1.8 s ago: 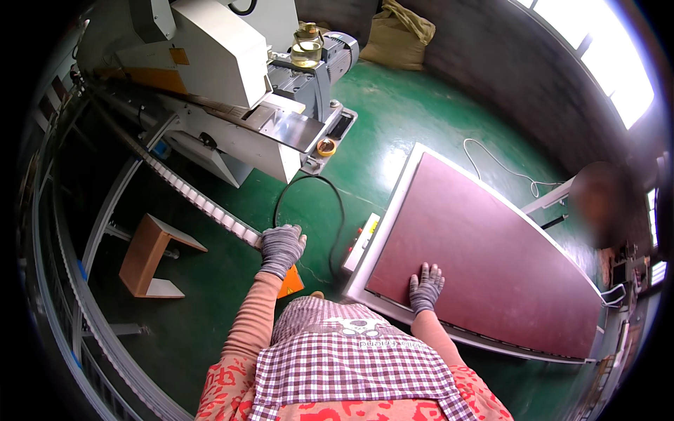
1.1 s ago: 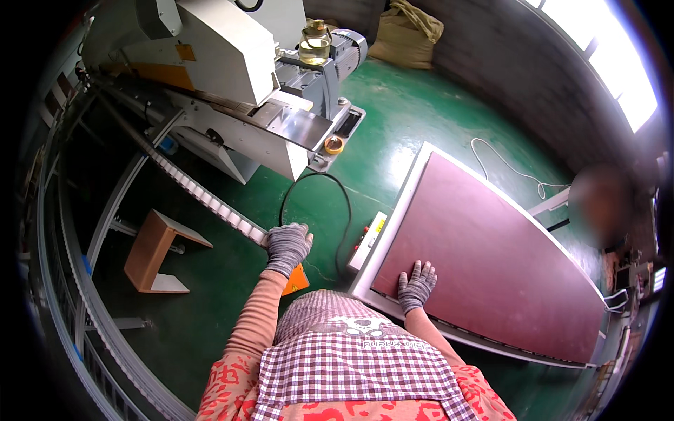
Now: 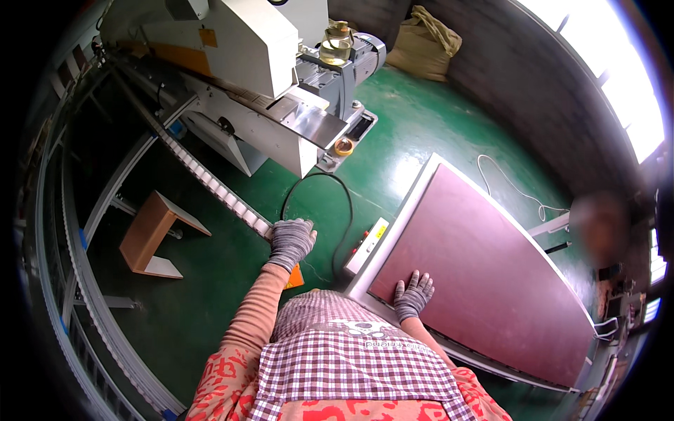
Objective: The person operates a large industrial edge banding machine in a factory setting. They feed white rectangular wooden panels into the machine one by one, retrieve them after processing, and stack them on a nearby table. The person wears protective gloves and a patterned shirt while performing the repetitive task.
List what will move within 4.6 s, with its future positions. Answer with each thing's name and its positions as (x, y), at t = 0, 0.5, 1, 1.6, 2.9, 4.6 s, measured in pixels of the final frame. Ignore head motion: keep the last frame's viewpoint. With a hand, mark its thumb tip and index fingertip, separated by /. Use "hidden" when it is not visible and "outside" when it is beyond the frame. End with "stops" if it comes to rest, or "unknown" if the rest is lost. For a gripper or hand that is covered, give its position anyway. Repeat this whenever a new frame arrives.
left hand: (314, 231)/(305, 227) (312, 231)/(303, 228) (311, 231)/(302, 227) (314, 231)/(304, 226) (312, 231)/(303, 227) (298, 191)/(283, 182)
right hand: (398, 283)/(417, 272) (400, 284)/(416, 270) (409, 278)/(427, 269) (419, 268)/(434, 262) (433, 254)/(452, 246) unknown

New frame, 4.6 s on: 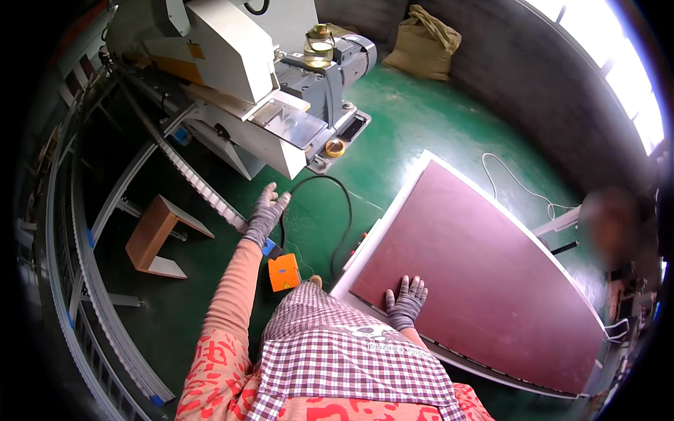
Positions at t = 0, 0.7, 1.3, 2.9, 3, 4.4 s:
white rectangular wooden panel: (216, 99) (271, 117) (311, 145) (426, 291) (426, 290) (432, 295)
left hand: (281, 190)/(269, 182) (275, 127)/(282, 145) (343, 170)/(343, 174) (362, 288)/(363, 271) (361, 288)/(362, 272) (233, 141)/(241, 150)

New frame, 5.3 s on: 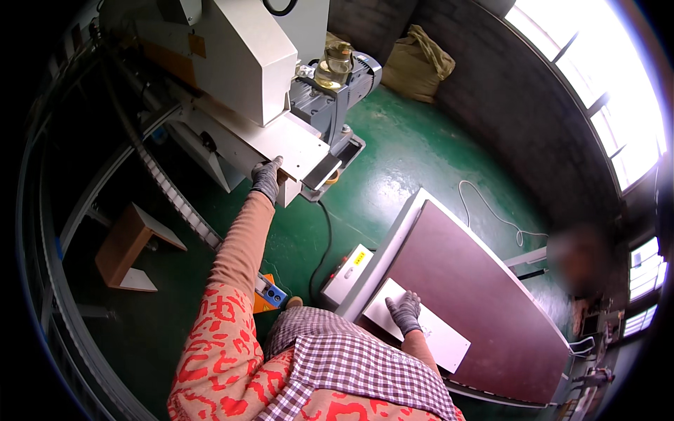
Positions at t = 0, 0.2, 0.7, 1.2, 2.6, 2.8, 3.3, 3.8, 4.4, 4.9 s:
white rectangular wooden panel: (258, 133) (283, 154) (363, 251) (412, 324) (420, 320) stops
left hand: (282, 156)/(277, 158) (315, 184)/(310, 184) (352, 259)/(347, 254) (357, 299)/(357, 285) (366, 316)/(385, 286) (366, 317)/(384, 286) (364, 309)/(376, 279) (288, 190)/(283, 179) (229, 145)/(231, 152) (229, 131)/(229, 145)
right hand: (386, 299)/(408, 290) (393, 261)/(386, 259) (403, 316)/(412, 299) (451, 352)/(452, 357) (445, 359)/(450, 356) (441, 362)/(450, 357) (447, 357)/(462, 346) (393, 328)/(400, 315) stops

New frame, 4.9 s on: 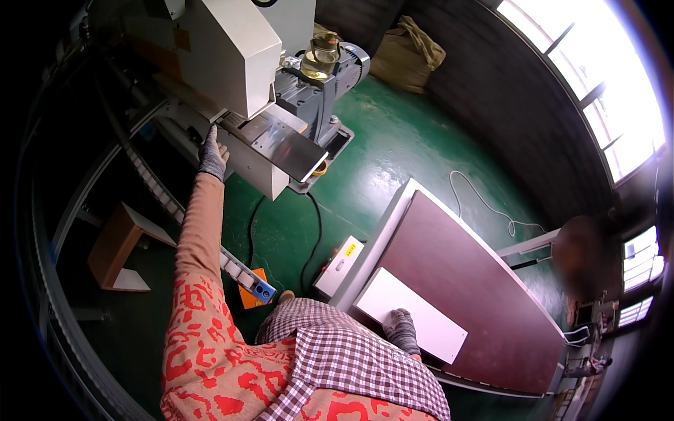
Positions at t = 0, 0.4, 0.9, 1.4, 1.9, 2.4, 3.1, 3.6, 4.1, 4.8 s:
white rectangular wooden panel: (190, 99) (215, 110) (253, 138) (313, 204) (393, 305) (413, 317) (415, 311) (415, 310) (413, 316) (413, 316)
left hand: (214, 125)/(215, 140) (232, 127)/(236, 138) (264, 144)/(261, 148) (345, 235)/(336, 227) (315, 255)/(305, 243) (361, 305)/(362, 275) (359, 299)/(367, 275) (362, 307)/(371, 276) (336, 237)/(324, 214) (213, 136)/(223, 148)
right hand: (384, 326)/(393, 313) (384, 326)/(393, 312) (388, 316)/(395, 304) (392, 252)/(376, 250) (438, 337)/(435, 332) (444, 348)/(456, 344) (435, 358)/(451, 347) (439, 359)/(450, 350) (431, 324)/(437, 313) (390, 322)/(403, 310)

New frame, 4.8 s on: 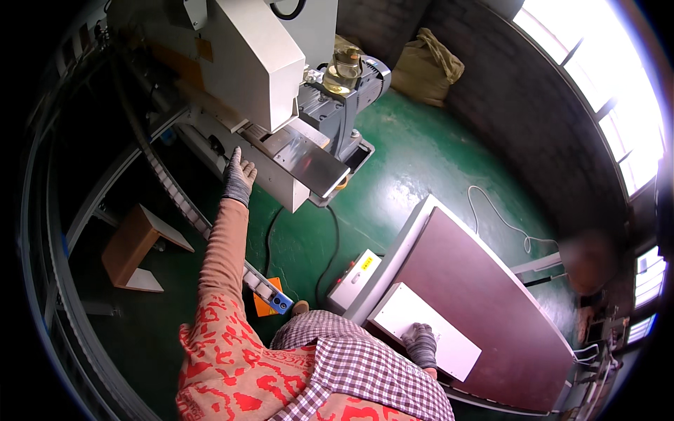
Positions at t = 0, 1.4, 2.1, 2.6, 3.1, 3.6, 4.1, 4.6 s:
white rectangular wooden panel: (211, 105) (341, 214) (430, 334) stops
left hand: (235, 147)/(244, 159) (371, 263)/(364, 255) (364, 309)/(358, 300) (361, 325)/(365, 287) (371, 324)/(373, 301) (374, 323)/(373, 304) (248, 182)/(246, 178) (225, 149)/(228, 152)
right hand: (403, 337)/(416, 326) (395, 261)/(387, 257) (458, 360)/(462, 363) (435, 383)/(466, 369) (467, 369)/(459, 364) (461, 359)/(469, 351) (448, 342)/(456, 330) (443, 346)/(450, 336)

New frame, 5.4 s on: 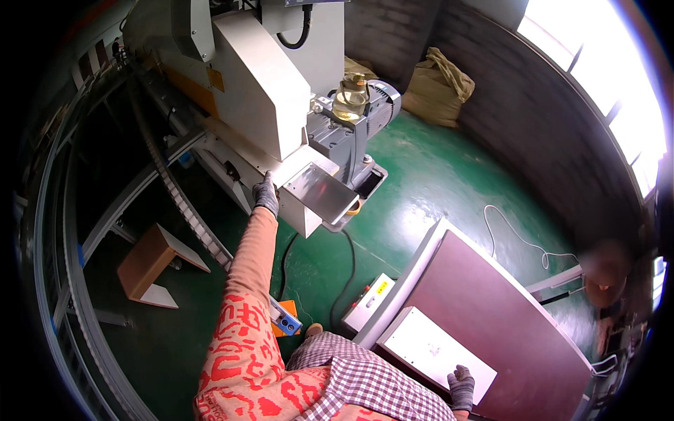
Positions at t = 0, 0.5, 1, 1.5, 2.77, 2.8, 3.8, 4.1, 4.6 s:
white rectangular wooden panel: (256, 153) (317, 186) (426, 295) (464, 363) (438, 354) stops
left hand: (269, 170)/(272, 183) (316, 199)/(309, 203) (382, 307)/(381, 302) (369, 321)/(366, 311) (387, 351)/(388, 322) (386, 348)/(386, 319) (260, 243)/(262, 238) (252, 230)/(254, 225) (240, 210)/(244, 208)
right hand: (448, 377)/(457, 367) (432, 345)/(437, 335) (417, 312)/(423, 301) (469, 379)/(472, 379) (485, 369)/(497, 367) (482, 364)/(495, 361) (431, 339)/(442, 329) (429, 339)/(442, 329) (435, 335)/(444, 327)

